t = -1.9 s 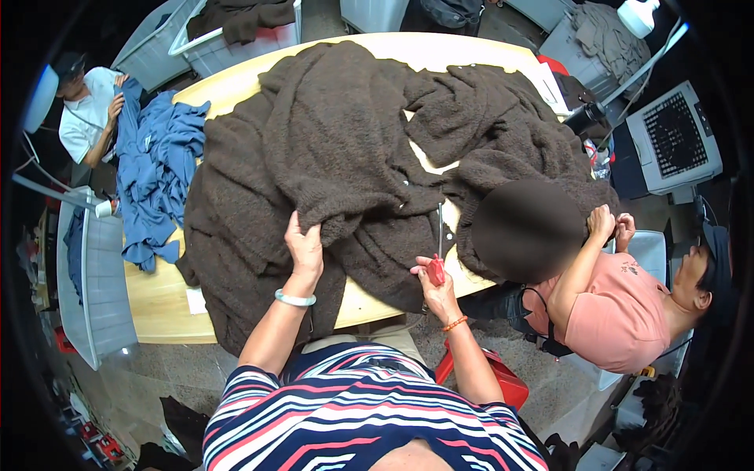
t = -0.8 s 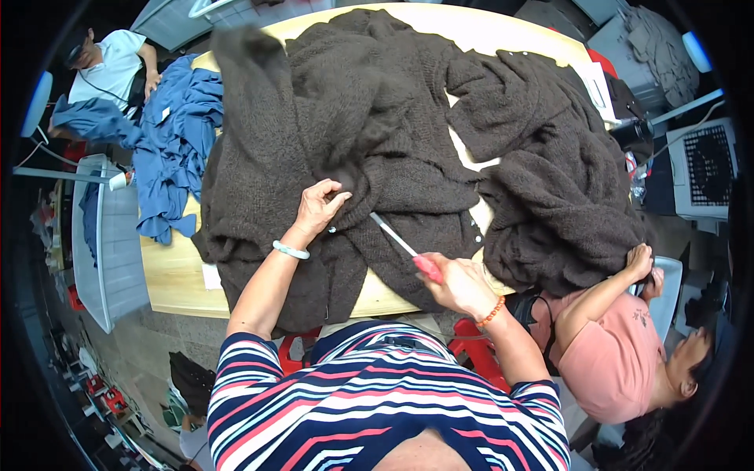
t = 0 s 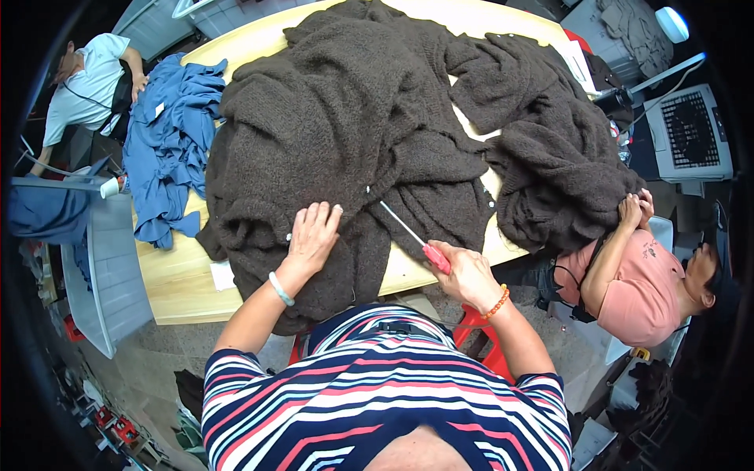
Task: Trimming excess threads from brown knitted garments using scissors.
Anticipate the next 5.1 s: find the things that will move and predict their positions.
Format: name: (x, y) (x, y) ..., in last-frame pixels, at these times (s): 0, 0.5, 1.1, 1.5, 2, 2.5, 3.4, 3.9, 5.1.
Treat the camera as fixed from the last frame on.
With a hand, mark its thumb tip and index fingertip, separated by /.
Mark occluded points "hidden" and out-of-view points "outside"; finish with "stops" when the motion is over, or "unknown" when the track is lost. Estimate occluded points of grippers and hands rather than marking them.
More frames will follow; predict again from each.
red-handled air blow gun with metal nozzle: (431, 253) (414, 260) (413, 260) (407, 266) (396, 264) (374, 278) (430, 237) (424, 223) (347, 246)
brown knitted cardigan: (320, 139) (318, 138) (322, 144) (318, 143) (313, 144) (317, 142) (285, 148) (313, 121) (301, 145)
left hand: (338, 233)/(342, 205) (337, 213)/(340, 206) (320, 241)/(306, 233) (325, 227)/(326, 228) (293, 233)/(289, 227) (294, 232)/(297, 232) (349, 162)/(343, 147) (254, 185)/(234, 169) (267, 218)/(272, 205)
right hand: (433, 266)/(432, 243) (423, 272)/(425, 260) (422, 272)/(415, 254) (418, 276)/(415, 260) (406, 275)/(401, 258) (395, 282)/(397, 270) (434, 252)/(437, 240) (424, 235)/(426, 224) (359, 259)/(353, 240)

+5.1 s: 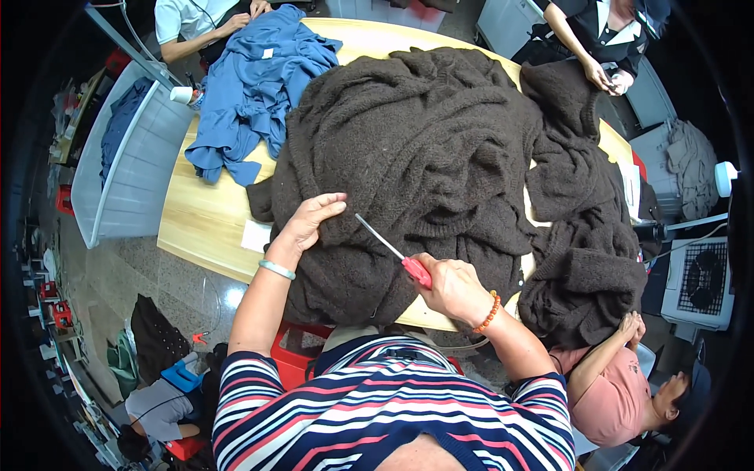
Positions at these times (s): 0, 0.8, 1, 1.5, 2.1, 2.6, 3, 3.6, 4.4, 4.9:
red-handled air blow gun with metal nozzle: (410, 266) (409, 268) (406, 283) (439, 253) (450, 266) (451, 256) (442, 262) (436, 289) (417, 268) (416, 248)
brown knitted cardigan: (401, 159) (402, 157) (403, 152) (406, 143) (413, 144) (415, 141) (417, 145) (405, 145) (403, 160) (467, 157)
left hand: (339, 206)/(346, 197) (341, 215)/(344, 203) (351, 225)/(351, 221) (383, 185)/(384, 184) (387, 195)/(392, 189) (396, 188)/(399, 182) (389, 193)/(392, 185) (386, 209)/(389, 198) (291, 145)/(293, 145) (428, 150)/(448, 140)
right hand: (416, 282)/(417, 263) (416, 284)/(418, 268) (418, 293)/(424, 282) (440, 271)/(444, 255) (452, 280)/(456, 268) (457, 270)/(465, 262) (451, 276)/(457, 268) (441, 306)/(446, 295) (423, 284)/(431, 277) (429, 268)/(433, 253)

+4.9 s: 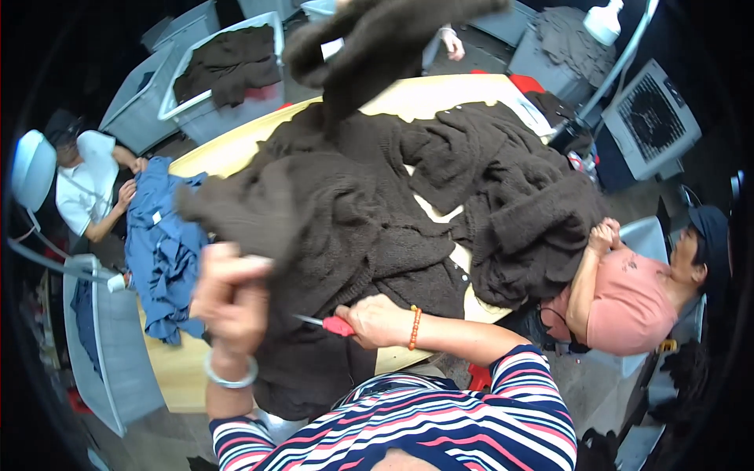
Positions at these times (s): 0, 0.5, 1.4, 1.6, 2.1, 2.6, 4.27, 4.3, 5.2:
red-handled air blow gun with metal nozzle: (332, 324) (430, 266) (538, 190) (534, 191) (404, 298) (409, 323) (368, 340) (368, 340) (381, 333)
brown knitted cardigan: (304, 241) (400, 284) (506, 183) (510, 190) (499, 188) stops
brown knitted cardigan: hidden (395, 149) (395, 149) (395, 149) (320, 228) (312, 233) (309, 237) stops
left hand: (253, 274)/(253, 263) (521, 421)/(527, 413) (475, 209)/(478, 175) (379, 251)/(392, 223) (243, 311)/(242, 284) (319, 263)/(317, 254) (315, 292)/(314, 289) (316, 292)/(315, 289) (316, 326)/(313, 313)
right hand: (353, 333)/(349, 318) (420, 306)/(402, 321) (534, 169)/(528, 179) (527, 185)/(513, 194) (395, 304)/(388, 315) (396, 330)/(397, 326) (379, 345)/(387, 339) (378, 348)/(385, 341) (389, 339)/(394, 334)

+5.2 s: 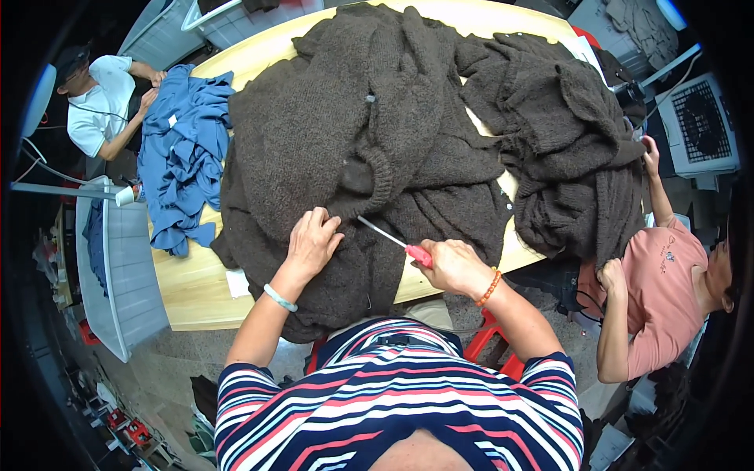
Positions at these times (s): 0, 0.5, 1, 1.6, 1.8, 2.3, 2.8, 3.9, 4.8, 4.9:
red-handled air blow gun with metal nozzle: (413, 252) (388, 255) (392, 271) (382, 283) (393, 285) (426, 240) (399, 231) (468, 235) (468, 252) (476, 236)
brown knitted cardigan: (342, 130) (339, 132) (335, 140) (336, 142) (339, 139) (335, 134) (339, 109) (352, 119) (361, 120) (360, 116)
left hand: (338, 236)/(337, 220) (317, 219)/(319, 212) (306, 251)/(299, 232) (317, 262)/(306, 230) (318, 254)/(315, 236) (214, 229)/(206, 222) (383, 204)/(397, 216) (404, 183)/(402, 172) (400, 193)/(400, 180) (375, 153)/(384, 146)
right hand: (421, 260)/(427, 256) (398, 269)/(404, 263) (402, 281)/(405, 270) (396, 292)/(399, 283) (404, 294)/(406, 283) (412, 252)/(415, 242) (403, 253)/(395, 223) (481, 255)/(475, 226) (489, 275)/(472, 251) (494, 258)/(479, 229)

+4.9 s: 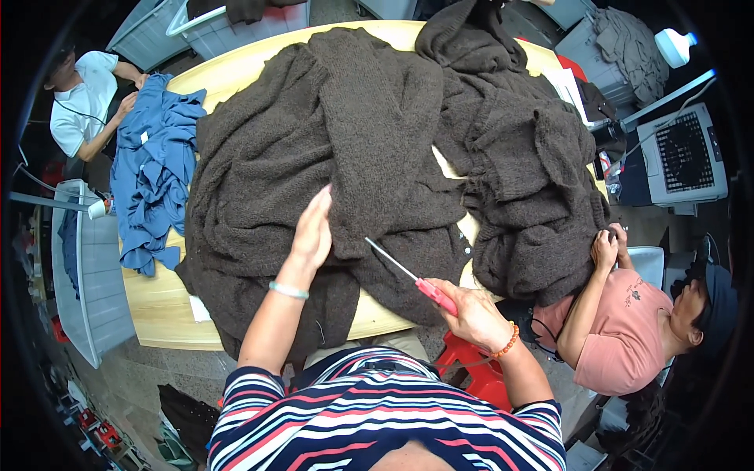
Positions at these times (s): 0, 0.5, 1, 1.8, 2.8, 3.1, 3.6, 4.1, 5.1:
red-handled air blow gun with metal nozzle: (425, 287) (429, 262) (426, 263) (412, 262) (431, 258) (447, 234) (428, 262) (441, 273) (430, 293)
brown knitted cardigan: (316, 162) (323, 154) (325, 155) (326, 150) (326, 150) (329, 148) (330, 149) (329, 155) (316, 166)
left hand: (332, 197)/(343, 188) (359, 189)/(355, 178) (350, 187)/(352, 177) (350, 188)/(348, 181) (338, 165)/(350, 158) (366, 163)/(365, 151) (363, 180)/(362, 170) (376, 209)/(370, 200) (365, 221)/(365, 215)
right hand: (442, 310)/(429, 281) (443, 283)/(440, 257) (442, 286)/(434, 261) (433, 281)/(428, 261) (445, 279)/(439, 257) (455, 261)/(452, 235) (449, 280)/(443, 263) (456, 295)/(452, 274) (445, 315)/(442, 294)

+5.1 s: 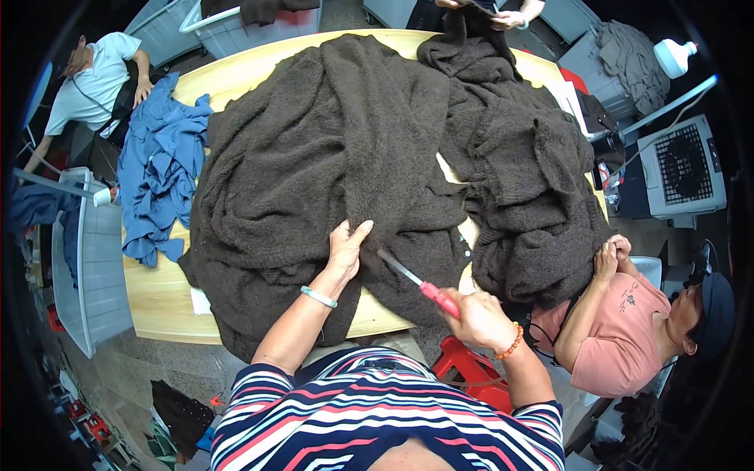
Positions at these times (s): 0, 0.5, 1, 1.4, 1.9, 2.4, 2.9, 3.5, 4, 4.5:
red-handled air blow gun with metal nozzle: (430, 291) (438, 281) (385, 290) (373, 296) (473, 248) (535, 214) (571, 191) (462, 241) (403, 242) (368, 267)
brown knitted cardigan: (324, 165) (308, 159) (296, 173) (298, 165) (367, 238) (593, 168) (535, 192) stops
brown knitted cardigan: hidden hidden hidden hidden hidden (367, 117) (367, 117) (358, 144) (342, 149) (346, 153)
left hand: (369, 220)/(369, 215) (255, 219)/(250, 223) (309, 243)/(303, 241) (284, 239)/(273, 236) (335, 417)/(324, 420) (567, 255)/(579, 244) (444, 216)/(455, 184) (289, 254)/(292, 235) (343, 197)/(335, 170) (323, 210)/(323, 203)
right hand: (444, 312)/(442, 293) (445, 301)/(443, 285) (405, 312)/(396, 291) (395, 312)/(389, 290) (375, 288)/(365, 260) (609, 187)/(613, 172) (563, 211)/(567, 210) (472, 261)/(470, 232) (417, 262)/(410, 231) (392, 278)/(385, 262)

